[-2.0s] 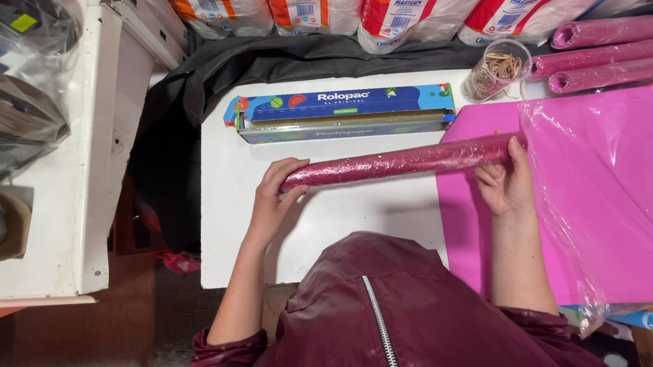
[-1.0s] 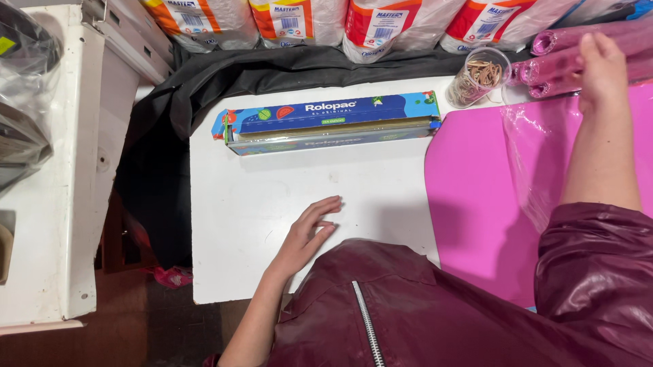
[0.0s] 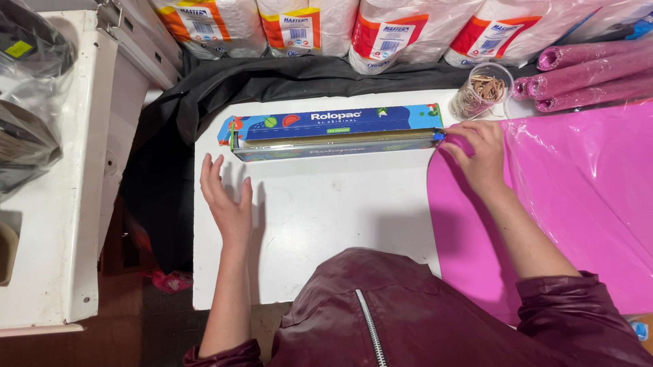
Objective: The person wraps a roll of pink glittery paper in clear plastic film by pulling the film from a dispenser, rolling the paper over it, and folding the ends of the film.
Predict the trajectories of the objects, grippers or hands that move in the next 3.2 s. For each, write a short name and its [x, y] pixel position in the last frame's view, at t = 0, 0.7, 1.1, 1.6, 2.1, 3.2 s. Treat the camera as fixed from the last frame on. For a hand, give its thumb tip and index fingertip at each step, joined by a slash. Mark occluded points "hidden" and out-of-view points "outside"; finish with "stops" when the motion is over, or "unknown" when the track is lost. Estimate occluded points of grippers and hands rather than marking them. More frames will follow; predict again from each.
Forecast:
pink glitter paper sheet: [566, 209] [566, 209] [566, 209] [566, 209] [566, 209] [598, 249]
left hand: [248, 180]/[229, 158] [238, 185]/[213, 146] [235, 182]/[212, 142] [255, 179]/[241, 155] [388, 235]/[393, 211] [499, 217]/[497, 214]
right hand: [443, 143]/[448, 128] [313, 142]/[313, 139] [246, 155]/[242, 153] [407, 198]/[412, 185] [443, 216]/[453, 209] [589, 244]/[591, 232]

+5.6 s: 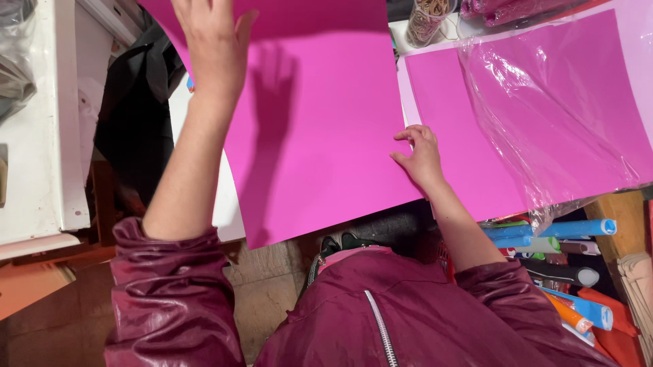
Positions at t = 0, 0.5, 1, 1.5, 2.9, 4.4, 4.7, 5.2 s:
pink glitter paper sheet: [311, 107] [305, 111] [309, 117] [309, 116] [312, 119] [305, 102] [301, 101] [299, 97]
right hand: [391, 155]/[397, 139] [389, 189]/[393, 168] [394, 202]/[392, 195] [394, 179]/[399, 172] [381, 196]/[379, 186] [384, 178]/[385, 163] [388, 168]/[387, 156] [382, 145]/[386, 137]

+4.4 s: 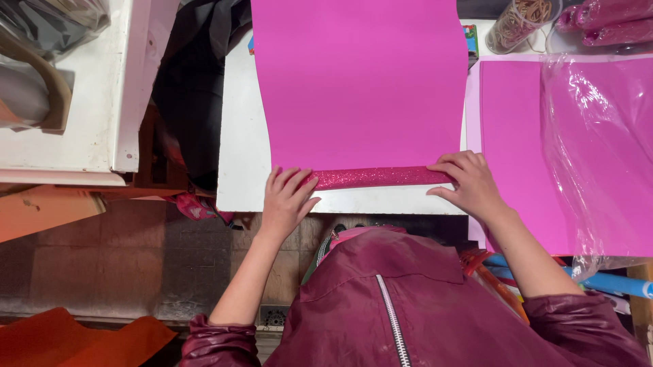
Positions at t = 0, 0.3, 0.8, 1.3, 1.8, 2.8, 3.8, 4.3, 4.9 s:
pink glitter paper sheet: [362, 87] [358, 84] [356, 80] [367, 84] [371, 83] [362, 85] [371, 78] [369, 81] [373, 100]
left hand: [317, 196]/[316, 180] [299, 186]/[301, 174] [296, 160]/[297, 154] [321, 179]/[309, 158] [312, 155]/[320, 145] [324, 154]/[321, 145] [329, 151]/[323, 130] [336, 155]/[330, 124] [335, 152]/[326, 140]
right hand: [427, 184]/[432, 169] [433, 174]/[435, 162] [432, 148]/[438, 142] [432, 173]/[437, 152] [434, 157]/[438, 146] [438, 141]/[452, 133] [435, 146]/[448, 130] [427, 152]/[438, 131] [435, 149]/[446, 138]

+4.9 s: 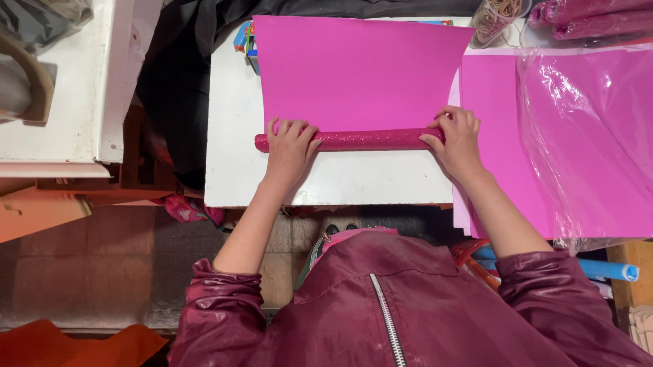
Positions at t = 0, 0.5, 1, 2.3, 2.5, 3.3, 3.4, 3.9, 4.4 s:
pink glitter paper sheet: [359, 90] [358, 121] [357, 125] [356, 118] [356, 114] [353, 91] [352, 91] [355, 95] [361, 92]
left hand: [323, 141]/[315, 130] [332, 167]/[320, 157] [315, 164]/[309, 155] [335, 140]/[328, 116] [334, 135]/[328, 107] [324, 91]/[314, 85] [322, 86]/[311, 83] [246, 62]/[274, 61] [249, 64]/[281, 65]
right hand: [421, 137]/[431, 127] [420, 156]/[437, 133] [419, 133]/[431, 131] [397, 128]/[409, 110] [398, 130]/[407, 102] [385, 104]/[391, 77] [385, 102]/[391, 74] [391, 97]/[391, 80] [397, 90]/[399, 74]

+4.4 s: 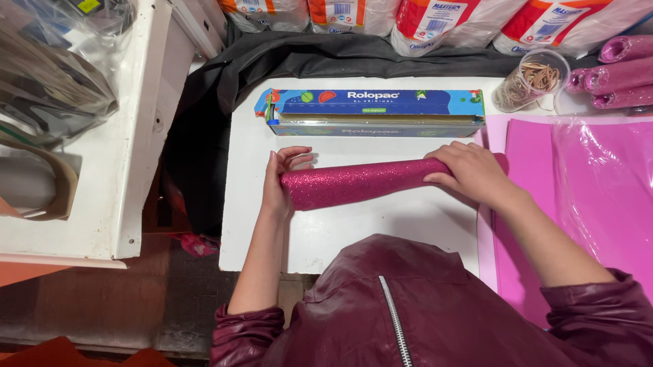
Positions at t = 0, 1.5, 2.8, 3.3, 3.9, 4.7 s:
left hand: [271, 152]/[303, 148] [299, 170]/[298, 170] [306, 172]/[308, 172] [363, 167]/[357, 166] [362, 169]/[356, 169] [380, 131]/[372, 128]
right hand: [423, 176]/[426, 156] [480, 165]/[463, 164] [405, 182]/[410, 160] [399, 197]/[402, 168] [396, 205]/[404, 176] [399, 228]/[402, 192]

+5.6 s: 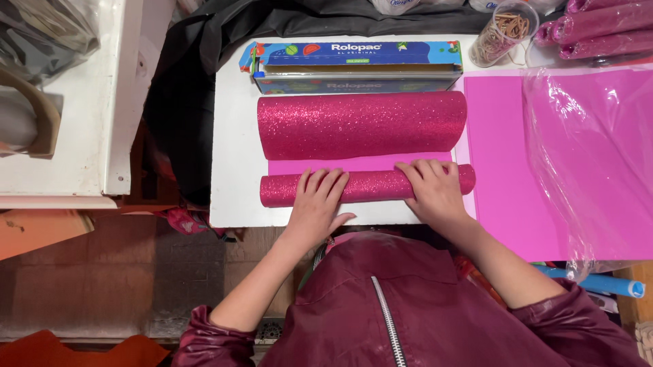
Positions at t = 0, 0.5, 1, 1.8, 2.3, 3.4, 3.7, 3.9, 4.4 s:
pink glitter paper sheet: [364, 151] [368, 156] [366, 147] [364, 155] [368, 141] [363, 168] stops
left hand: [342, 203]/[347, 171] [324, 210]/[333, 184] [333, 188]/[338, 179] [272, 139]/[259, 123] [265, 108]/[260, 81] [344, 223]/[344, 219] [345, 223]/[346, 219] [335, 233]/[340, 223] [307, 224]/[302, 217]
right hand: [402, 200]/[399, 167] [410, 223]/[408, 189] [424, 190]/[422, 166] [467, 123]/[462, 117] [498, 84]/[493, 79] [397, 219]/[400, 215] [397, 214]/[402, 208] [402, 219]/[405, 216] [420, 222]/[422, 214]

